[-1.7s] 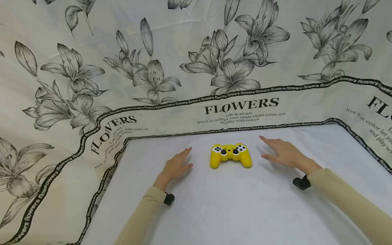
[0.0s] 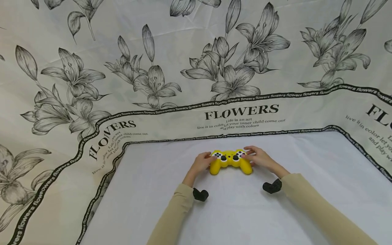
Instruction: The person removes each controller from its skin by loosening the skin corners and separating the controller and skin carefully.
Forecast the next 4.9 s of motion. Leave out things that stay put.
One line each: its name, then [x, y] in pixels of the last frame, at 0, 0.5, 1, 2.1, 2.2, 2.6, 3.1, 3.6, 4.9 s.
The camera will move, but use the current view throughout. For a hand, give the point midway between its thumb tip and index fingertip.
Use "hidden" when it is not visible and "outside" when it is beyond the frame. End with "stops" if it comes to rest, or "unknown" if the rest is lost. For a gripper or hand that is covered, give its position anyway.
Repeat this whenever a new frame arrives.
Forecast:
white game controller: [230, 157] [229, 157] [229, 157] [230, 159] [231, 159] [231, 162] [231, 163] [231, 164] [233, 167]
yellow silicone controller skin: [230, 161] [230, 161] [230, 161] [231, 162] [231, 162] [231, 164] [231, 165] [232, 166] [233, 169]
left hand: [220, 154] [222, 156] [222, 156] [222, 157] [222, 157] [223, 160] [222, 160] [223, 162] [223, 166]
right hand: [248, 151] [249, 155] [249, 155] [250, 155] [250, 155] [251, 159] [250, 159] [252, 161] [253, 166]

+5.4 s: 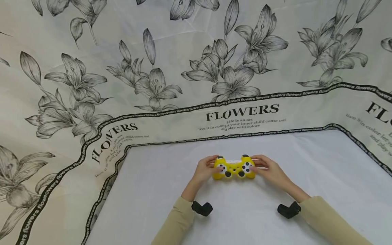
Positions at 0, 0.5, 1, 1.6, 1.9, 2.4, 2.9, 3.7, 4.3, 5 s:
right hand: [256, 162] [254, 153] [254, 154] [253, 158] [253, 158] [253, 159] [253, 158] [245, 159] [243, 163] [246, 163]

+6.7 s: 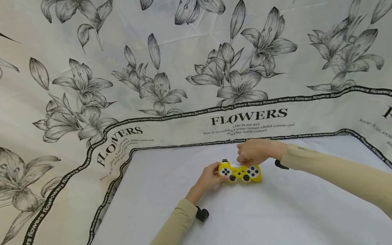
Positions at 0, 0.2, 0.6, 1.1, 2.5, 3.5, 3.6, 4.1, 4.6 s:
right hand: [252, 166] [253, 166] [253, 168] [252, 165] [258, 168] [260, 167] stops

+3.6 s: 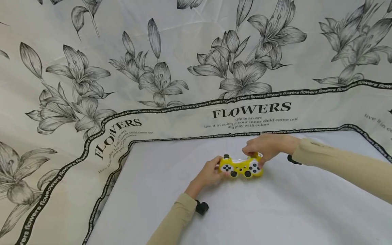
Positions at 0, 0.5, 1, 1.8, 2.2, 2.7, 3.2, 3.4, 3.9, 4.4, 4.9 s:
right hand: [262, 163] [263, 162] [264, 163] [266, 164] [269, 168] [270, 170] [270, 175] stops

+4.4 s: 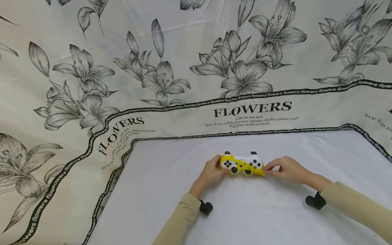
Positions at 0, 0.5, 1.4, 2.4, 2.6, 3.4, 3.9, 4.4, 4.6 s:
right hand: [270, 172] [270, 172] [269, 172] [264, 159] [263, 156] [262, 160] stops

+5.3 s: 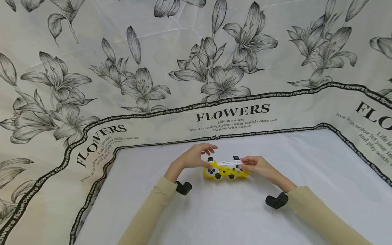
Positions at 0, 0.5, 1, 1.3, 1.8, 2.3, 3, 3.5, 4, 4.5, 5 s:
left hand: [221, 158] [227, 161] [227, 164] [227, 164] [224, 166] [224, 166] [224, 166] [225, 166] [224, 169] stops

